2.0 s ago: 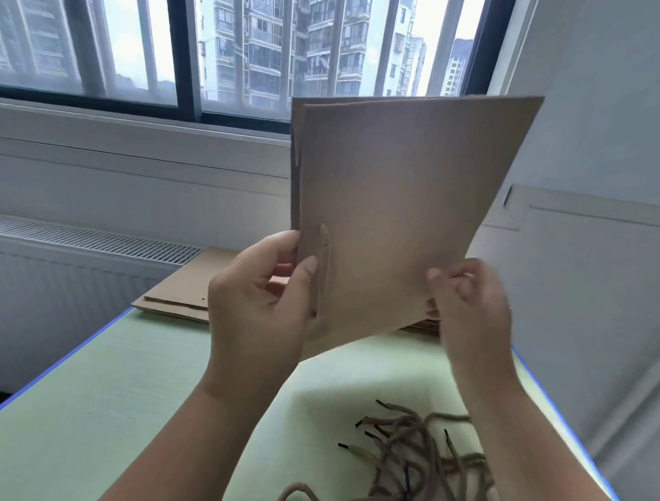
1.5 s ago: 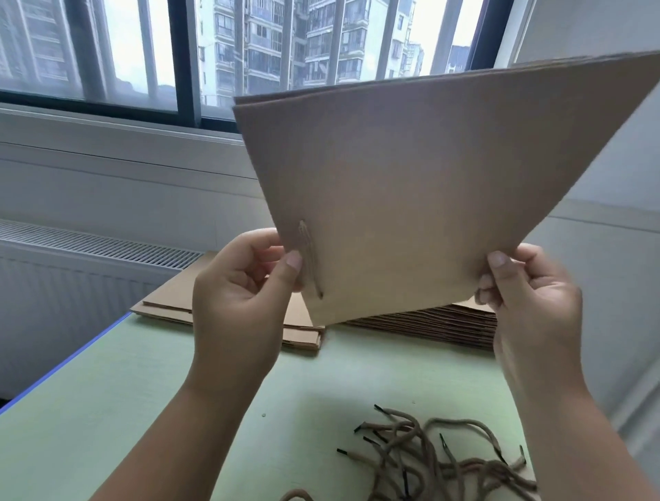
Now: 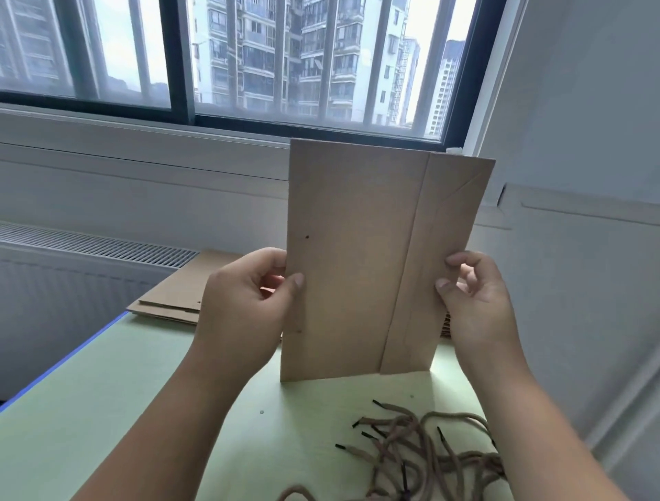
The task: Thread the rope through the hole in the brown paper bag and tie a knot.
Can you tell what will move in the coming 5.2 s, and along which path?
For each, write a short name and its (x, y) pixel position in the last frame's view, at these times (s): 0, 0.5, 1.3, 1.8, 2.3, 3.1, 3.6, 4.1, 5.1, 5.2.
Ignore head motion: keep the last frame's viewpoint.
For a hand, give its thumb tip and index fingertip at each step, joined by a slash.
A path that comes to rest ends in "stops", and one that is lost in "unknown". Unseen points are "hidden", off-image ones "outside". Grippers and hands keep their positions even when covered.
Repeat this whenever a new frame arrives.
brown paper bag: (373, 260) (372, 257) (378, 257) (382, 259) (380, 252) (369, 215) (363, 216) (384, 237) (373, 249) (373, 250)
brown rope with black tips: (407, 418) (407, 418) (414, 443) (412, 439) (370, 377) (338, 354) (346, 359) (356, 361) (340, 317) (340, 317)
left hand: (294, 278)/(311, 273) (299, 278)/(307, 274) (309, 280)/(313, 277) (315, 277)/(318, 264) (315, 276)/(322, 233) (315, 280)/(337, 245) (319, 254)/(344, 247) (327, 277)/(331, 286) (303, 312)/(316, 321) (304, 312)/(313, 319)
right hand: (440, 283)/(444, 261) (397, 359)/(404, 370) (380, 396)/(384, 394) (380, 380)/(381, 385) (364, 308)/(356, 308) (335, 253)/(329, 255) (342, 253)/(335, 253) (351, 278)/(350, 272) (331, 396)/(342, 397) (334, 394)/(326, 402)

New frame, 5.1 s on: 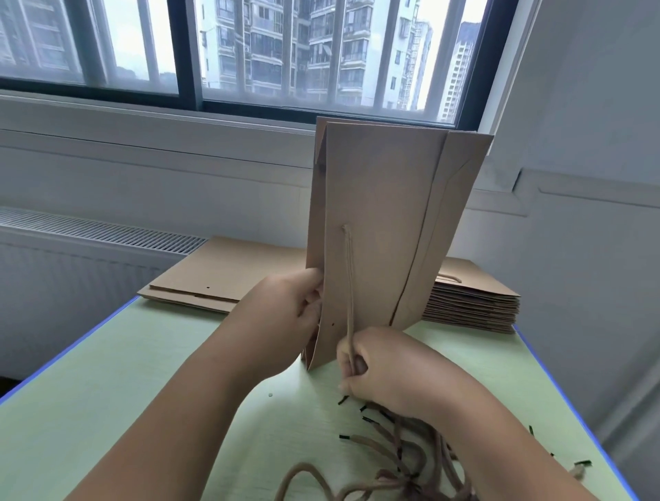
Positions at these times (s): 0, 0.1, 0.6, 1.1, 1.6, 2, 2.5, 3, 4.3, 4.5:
brown paper bag: (384, 232) (383, 233) (381, 232) (384, 232) (386, 231) (389, 230) (393, 234) (392, 234) (402, 237) (400, 238)
brown rope with black tips: (350, 300) (349, 300) (348, 299) (356, 286) (352, 282) (371, 278) (376, 279) (380, 279) (352, 265) (350, 266)
left hand: (312, 296)/(325, 305) (313, 296)/(322, 304) (312, 295)/(324, 300) (311, 294)/(322, 301) (311, 306)/(323, 307) (311, 303)/(331, 310) (310, 303)/(329, 312) (310, 324)/(345, 327) (316, 274)/(331, 274) (303, 261)/(318, 262)
right hand: (340, 380)/(351, 382) (343, 379)/(335, 386) (328, 370)/(373, 372) (337, 326)/(350, 346) (342, 331)/(342, 341) (347, 328)/(340, 326) (342, 332)/(343, 338) (329, 332)/(351, 342) (338, 314)/(364, 332) (336, 313)/(369, 330)

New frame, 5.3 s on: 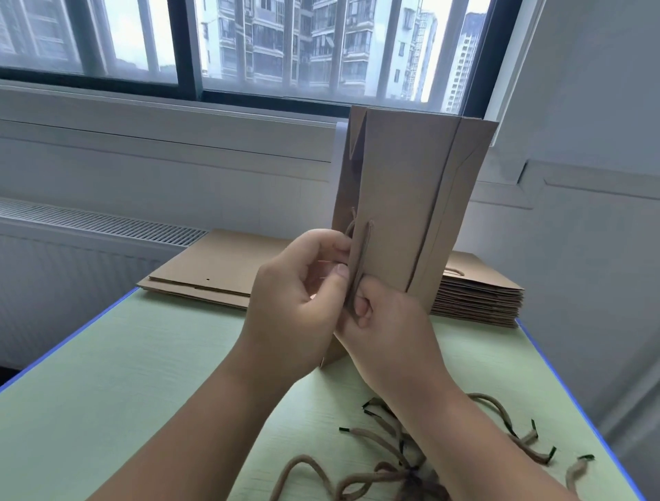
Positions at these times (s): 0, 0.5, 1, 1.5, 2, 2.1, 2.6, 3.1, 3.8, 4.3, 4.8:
brown paper bag: (402, 225) (406, 228) (402, 227) (397, 225) (423, 196) (448, 167) (621, 158) (583, 184) (447, 244) (435, 253) (431, 255)
brown rope with black tips: (361, 253) (366, 254) (361, 252) (358, 251) (380, 222) (397, 200) (565, 167) (529, 183) (437, 252) (428, 264) (425, 269)
left hand: (338, 266)/(357, 251) (334, 326)/(344, 325) (333, 316)/(342, 332) (330, 320)/(344, 328) (347, 297)/(337, 314) (347, 281)/(338, 306) (394, 194)/(385, 213) (409, 194)/(415, 198) (371, 254)/(385, 255) (367, 276)/(383, 260) (368, 286)/(380, 265)
right hand: (330, 300)/(366, 317) (337, 297)/(373, 321) (337, 299)/(373, 322) (336, 298)/(371, 321) (344, 282)/(377, 308) (351, 271)/(386, 297) (503, 204)/(512, 151) (529, 224)/(522, 221) (470, 272)/(444, 267) (464, 285)/(443, 276) (461, 290)/(442, 283)

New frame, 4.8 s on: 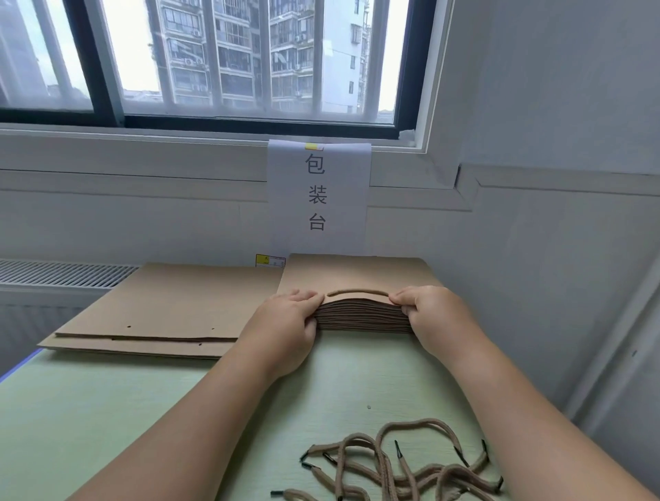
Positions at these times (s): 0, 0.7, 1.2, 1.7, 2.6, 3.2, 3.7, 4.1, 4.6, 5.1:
brown paper bag: (358, 278) (320, 287) stops
brown paper bag: (175, 302) (175, 302) (175, 302) (164, 317) (163, 249) (172, 214) (258, 261) (263, 259) (258, 267) (273, 266)
brown rope with black tips: (358, 291) (321, 297) stops
left hand: (311, 312)/(323, 286) (287, 297)/(293, 269) (222, 355)/(225, 314) (188, 348)/(176, 359) (135, 299)/(134, 280) (56, 276)/(80, 250) (153, 291)/(142, 232) (178, 296)/(142, 232) (173, 285)/(169, 281) (191, 293)/(182, 284)
right hand: (408, 303)/(389, 297) (354, 274)/(344, 263) (262, 351)/(256, 343) (245, 378)/(221, 347) (240, 384)/(201, 340) (287, 310)/(289, 274) (316, 298)/(319, 269) (332, 292)/(331, 258) (351, 259)/(344, 243) (303, 494)/(314, 482)

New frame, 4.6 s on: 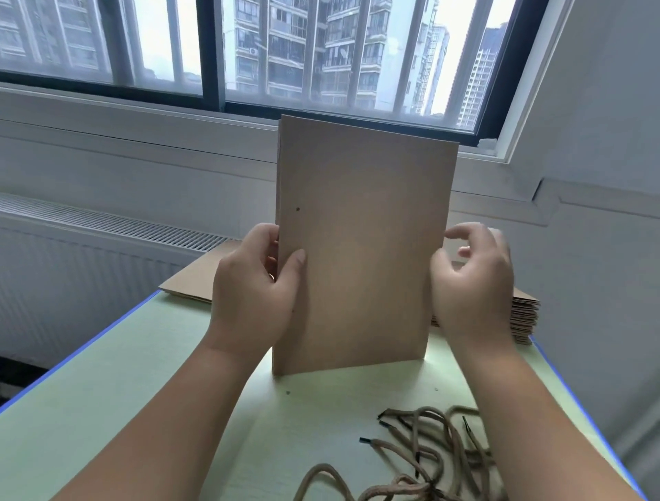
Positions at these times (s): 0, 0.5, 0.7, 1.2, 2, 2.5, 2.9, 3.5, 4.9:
brown paper bag: (361, 248) (381, 251) (382, 250) (387, 240) (381, 244) (383, 245) (381, 259) (386, 260) (367, 258)
brown rope with black tips: (400, 455) (409, 468) (414, 466) (393, 361) (375, 346) (378, 345) (378, 347) (377, 346) (375, 305)
left hand: (299, 252)/(295, 248) (314, 260)/(311, 251) (318, 262)/(314, 252) (323, 265)/(319, 220) (337, 275)/(338, 202) (322, 242)/(354, 220) (347, 242)/(352, 253) (351, 248)/(365, 248) (359, 289)/(363, 295)
right hand: (445, 253)/(440, 238) (388, 442)/(396, 436) (393, 426)/(391, 433) (368, 277)/(362, 282) (358, 227)/(352, 231) (365, 235)/(353, 226) (376, 243)/(374, 239) (379, 255)/(376, 249) (367, 325)/(365, 339)

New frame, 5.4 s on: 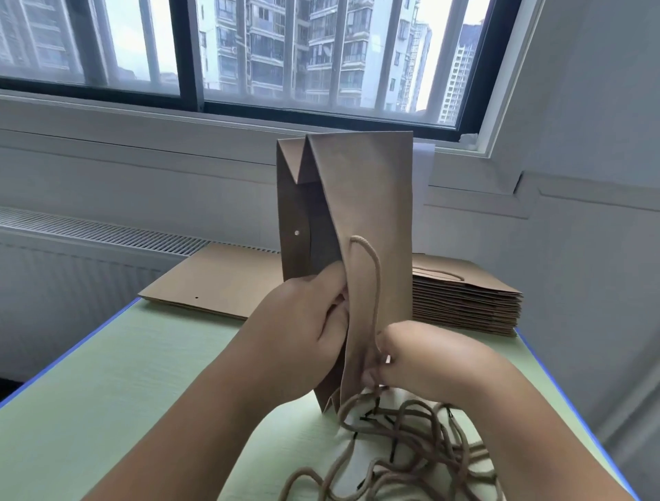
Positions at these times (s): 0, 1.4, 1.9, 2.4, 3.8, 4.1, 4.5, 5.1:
brown paper bag: (353, 258) (337, 259) (404, 239) (392, 231) (391, 238) (403, 239) stops
brown rope with black tips: (375, 305) (377, 274) (365, 304) (363, 285) (383, 261) (377, 259) (359, 259) (363, 260)
left hand: (345, 299)/(354, 304) (334, 328)/(340, 298) (307, 317)/(336, 302) (306, 313)/(342, 308) (320, 299)/(326, 314) (319, 275)/(333, 281) (325, 269)/(341, 264) (348, 300)/(368, 301)
right hand: (363, 377)/(380, 382) (350, 331)/(350, 332) (335, 323)/(339, 325) (337, 317)/(337, 324) (334, 319)/(365, 326) (334, 318)/(355, 322) stops

